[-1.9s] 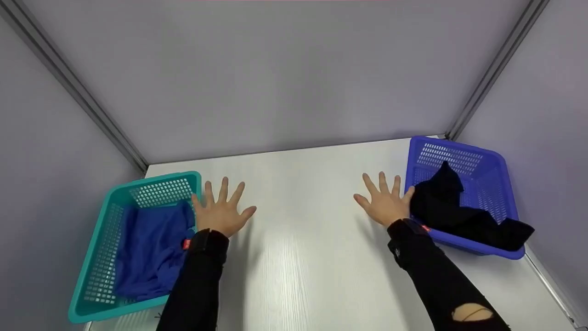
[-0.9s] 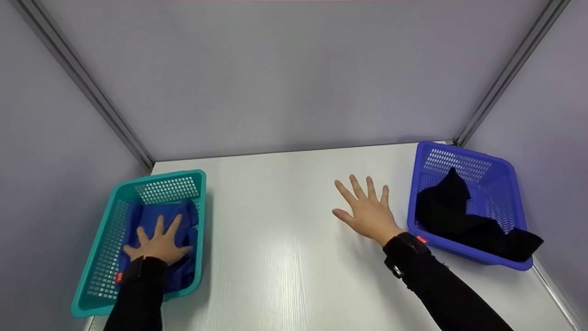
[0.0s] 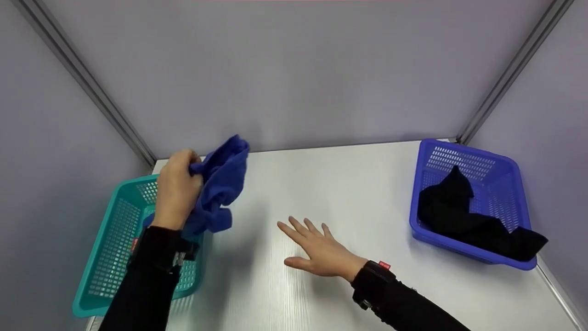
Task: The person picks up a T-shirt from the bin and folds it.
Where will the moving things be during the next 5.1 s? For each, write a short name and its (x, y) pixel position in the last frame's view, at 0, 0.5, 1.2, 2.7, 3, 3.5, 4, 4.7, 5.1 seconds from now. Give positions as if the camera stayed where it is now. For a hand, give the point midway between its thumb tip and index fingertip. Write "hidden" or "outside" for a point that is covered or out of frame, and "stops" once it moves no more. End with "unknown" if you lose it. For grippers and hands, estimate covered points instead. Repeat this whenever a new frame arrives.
blue T-shirt: (216, 188) (294, 187) (318, 216) (327, 249) (316, 234) (317, 217) (321, 228) (315, 224) (316, 217)
left hand: (195, 172) (271, 155) (302, 183) (316, 207) (283, 212) (265, 184) (269, 177) (249, 179) (248, 158)
right hand: (281, 241) (289, 213) (343, 200) (352, 225) (362, 203) (365, 194) (356, 194) (382, 192) (380, 173)

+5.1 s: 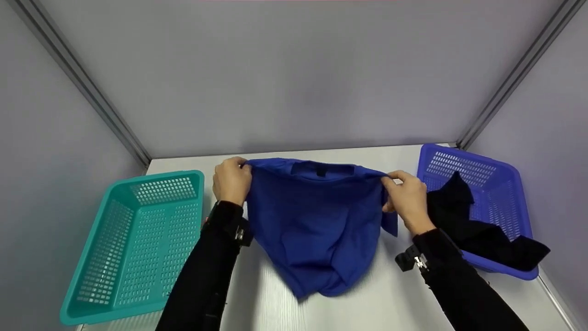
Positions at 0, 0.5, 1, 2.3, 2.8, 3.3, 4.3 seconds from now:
blue T-shirt: (316, 223) (315, 211) (315, 209) (314, 218) (310, 218) (300, 225) (313, 236)
left hand: (247, 161) (270, 170) (302, 260) (275, 247) (246, 258) (293, 258) (304, 295)
right hand: (382, 178) (358, 186) (333, 250) (329, 272) (347, 260) (308, 295) (352, 252)

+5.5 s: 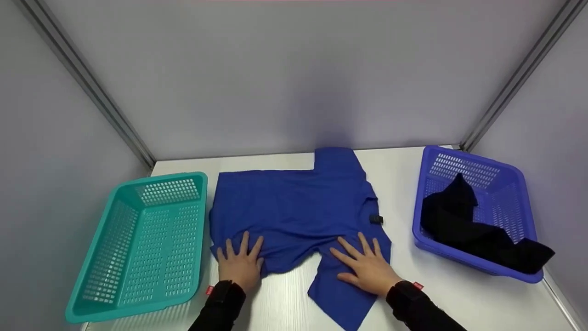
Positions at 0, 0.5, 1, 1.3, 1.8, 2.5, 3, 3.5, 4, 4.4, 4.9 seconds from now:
blue T-shirt: (305, 217) (330, 214) (322, 214) (321, 215) (320, 219) (314, 225) (317, 218) (317, 218) (316, 216) (312, 216) (313, 223)
left hand: (261, 249) (288, 256) (248, 258) (244, 256) (227, 255) (211, 267) (219, 233) (221, 222) (223, 219) (250, 226) (256, 255)
right hand: (333, 263) (354, 245) (367, 259) (361, 301) (395, 284) (416, 250) (413, 197) (399, 180) (390, 179) (373, 212) (368, 247)

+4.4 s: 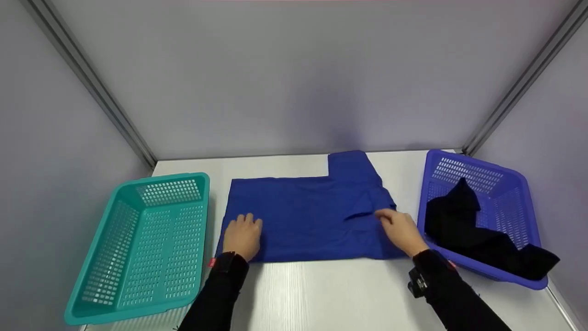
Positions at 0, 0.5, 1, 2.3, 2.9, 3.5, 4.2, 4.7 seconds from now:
blue T-shirt: (314, 219) (315, 226) (319, 252) (324, 269) (326, 270) (325, 274) (325, 268) (323, 258)
left hand: (252, 228) (258, 257) (262, 287) (251, 255) (251, 255) (252, 253) (243, 230) (231, 209)
right hand: (376, 215) (370, 250) (374, 257) (376, 247) (369, 242) (380, 226) (382, 210) (392, 180)

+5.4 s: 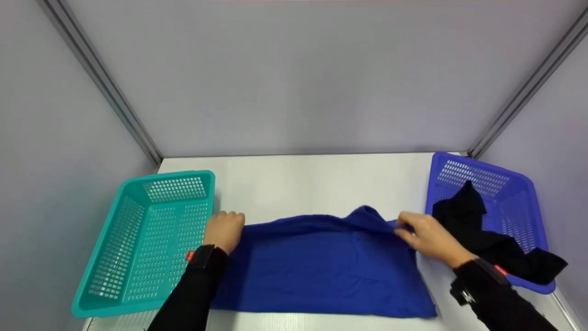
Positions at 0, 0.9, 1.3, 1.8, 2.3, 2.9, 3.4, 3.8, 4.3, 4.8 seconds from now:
blue T-shirt: (323, 265) (326, 275) (323, 268) (319, 249) (324, 249) (323, 220) (315, 213) (314, 219) stops
left hand: (234, 226) (241, 254) (270, 281) (291, 292) (320, 305) (336, 267) (323, 241) (296, 276) (292, 281) (290, 270)
right hand: (396, 230) (405, 300) (376, 284) (346, 248) (344, 237) (323, 242) (321, 262) (329, 274) (344, 273) (359, 256)

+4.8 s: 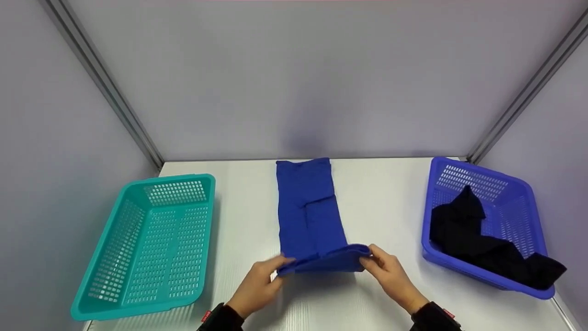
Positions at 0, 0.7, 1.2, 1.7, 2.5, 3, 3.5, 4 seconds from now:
blue T-shirt: (312, 224) (314, 243) (314, 243) (313, 245) (312, 246) (314, 249) (318, 279) (316, 273)
left hand: (289, 273) (286, 249) (283, 239) (282, 270) (278, 303) (278, 292) (277, 260) (277, 244)
right hand: (358, 260) (343, 246) (340, 240) (342, 242) (349, 297) (357, 280) (351, 253) (342, 237)

